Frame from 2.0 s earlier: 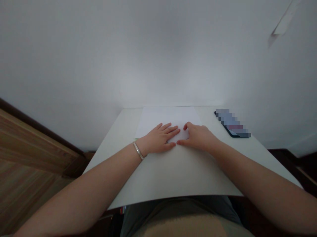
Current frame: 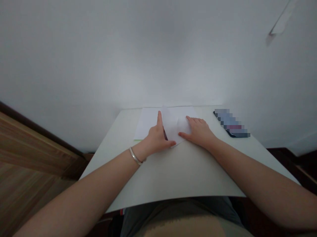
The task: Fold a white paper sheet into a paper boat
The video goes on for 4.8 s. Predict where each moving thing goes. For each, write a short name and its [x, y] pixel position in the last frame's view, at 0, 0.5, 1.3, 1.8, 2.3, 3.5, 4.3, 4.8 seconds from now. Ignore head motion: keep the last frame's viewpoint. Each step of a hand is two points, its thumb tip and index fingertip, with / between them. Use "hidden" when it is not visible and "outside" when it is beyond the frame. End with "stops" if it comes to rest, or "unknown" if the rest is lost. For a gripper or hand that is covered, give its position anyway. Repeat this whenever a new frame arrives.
folded white paper sheet: [175, 127] [176, 117] [176, 128] [174, 133] [176, 134] [174, 135] [173, 137] [175, 134]
left hand: [173, 141]/[157, 111] [164, 127]/[151, 108] [167, 124]/[159, 113] [166, 128]/[167, 120] [166, 133]/[168, 123] [174, 150]/[174, 130] [174, 151]/[176, 131] [171, 146]/[177, 138]
right hand: [180, 133]/[187, 117] [185, 126]/[187, 115] [188, 121]/[189, 119] [188, 123]/[191, 125] [191, 126]/[194, 132] [180, 148]/[174, 141] [182, 147]/[175, 142] [180, 142]/[178, 142]

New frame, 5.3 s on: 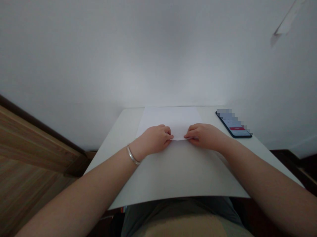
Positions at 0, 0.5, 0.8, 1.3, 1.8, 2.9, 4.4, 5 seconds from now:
left hand: [171, 140]/[172, 141] [160, 141]/[163, 144] [157, 142]/[161, 142] [171, 144]/[175, 138] [174, 139]/[174, 140] [171, 137]/[170, 140] [169, 137]/[165, 136] [168, 137]/[164, 136]
right hand: [191, 139]/[185, 141] [197, 138]/[196, 139] [201, 139]/[199, 140] [188, 142]/[181, 141] [194, 138]/[191, 140] [180, 137]/[181, 137] [191, 137]/[193, 137] [190, 131]/[188, 128]

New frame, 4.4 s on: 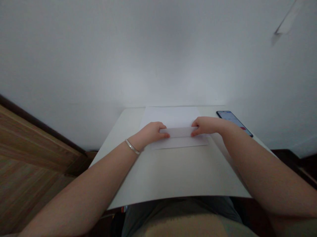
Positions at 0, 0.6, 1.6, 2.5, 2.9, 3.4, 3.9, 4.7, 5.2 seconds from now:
folded white paper sheet: [179, 134] [178, 134] [174, 134] [182, 137] [179, 134] [179, 133] [181, 133] [188, 134] [189, 134]
left hand: [169, 136]/[166, 135] [169, 135]/[165, 134] [158, 137]/[158, 137] [177, 135]/[181, 121] [175, 134]/[178, 121] [176, 134]/[179, 122] [175, 134]/[179, 123] [177, 144]/[186, 135] [177, 145]/[186, 136]
right hand: [193, 135]/[194, 135] [191, 129]/[189, 126] [177, 135]/[178, 131] [176, 134]/[174, 127] [183, 136]/[184, 128] [179, 135]/[179, 124] [188, 134]/[190, 127] [195, 134]/[196, 129] [199, 135]/[205, 134]

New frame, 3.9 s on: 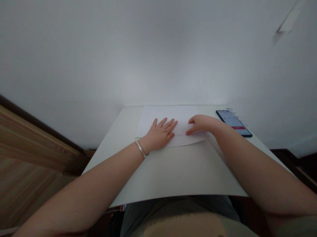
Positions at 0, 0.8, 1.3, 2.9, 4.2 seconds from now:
folded white paper sheet: [180, 133] [187, 134] [187, 134] [178, 130] [177, 134]
left hand: [173, 133]/[177, 122] [176, 144]/[185, 135] [176, 145]/[185, 135] [174, 136]/[173, 137] [157, 138]/[159, 127]
right hand: [186, 134]/[188, 126] [193, 134]/[195, 129] [198, 134]/[203, 134] [175, 135]/[182, 132] [191, 136]/[197, 134]

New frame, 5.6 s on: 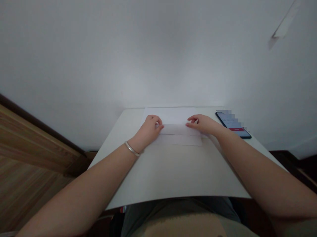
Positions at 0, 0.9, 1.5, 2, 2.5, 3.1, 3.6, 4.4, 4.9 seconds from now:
left hand: [162, 126]/[162, 126] [161, 118]/[163, 116] [167, 120]/[168, 118] [171, 125]/[168, 117] [161, 127]/[155, 115] [166, 127]/[163, 118] [161, 127]/[163, 119] [160, 128]/[167, 128] [169, 136]/[173, 128]
right hand: [186, 125]/[188, 122] [193, 109]/[184, 117] [183, 125]/[183, 113] [186, 120]/[191, 110] [188, 116]/[187, 113] [189, 119]/[189, 117] [187, 126]/[186, 124] [191, 127]/[191, 127] [192, 125]/[190, 126]

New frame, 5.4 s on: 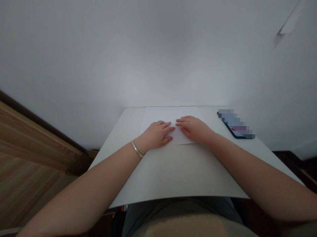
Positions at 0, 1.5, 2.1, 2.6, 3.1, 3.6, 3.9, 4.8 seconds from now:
folded white paper sheet: [177, 132] [176, 129] [178, 129] [180, 130] [176, 130] [175, 132] [175, 131] [170, 131]
left hand: [171, 138]/[175, 128] [174, 139]/[170, 136] [170, 140]/[172, 139] [170, 141]/[177, 137] [171, 139]/[176, 138] [170, 133]/[167, 136] [170, 132]/[167, 134] [171, 134]/[168, 134]
right hand: [182, 128]/[176, 126] [181, 142]/[179, 136] [189, 136]/[182, 137] [204, 137]/[200, 137] [183, 136]/[179, 137] [182, 134]/[181, 135] [181, 134]/[179, 132] [173, 135]/[173, 133]

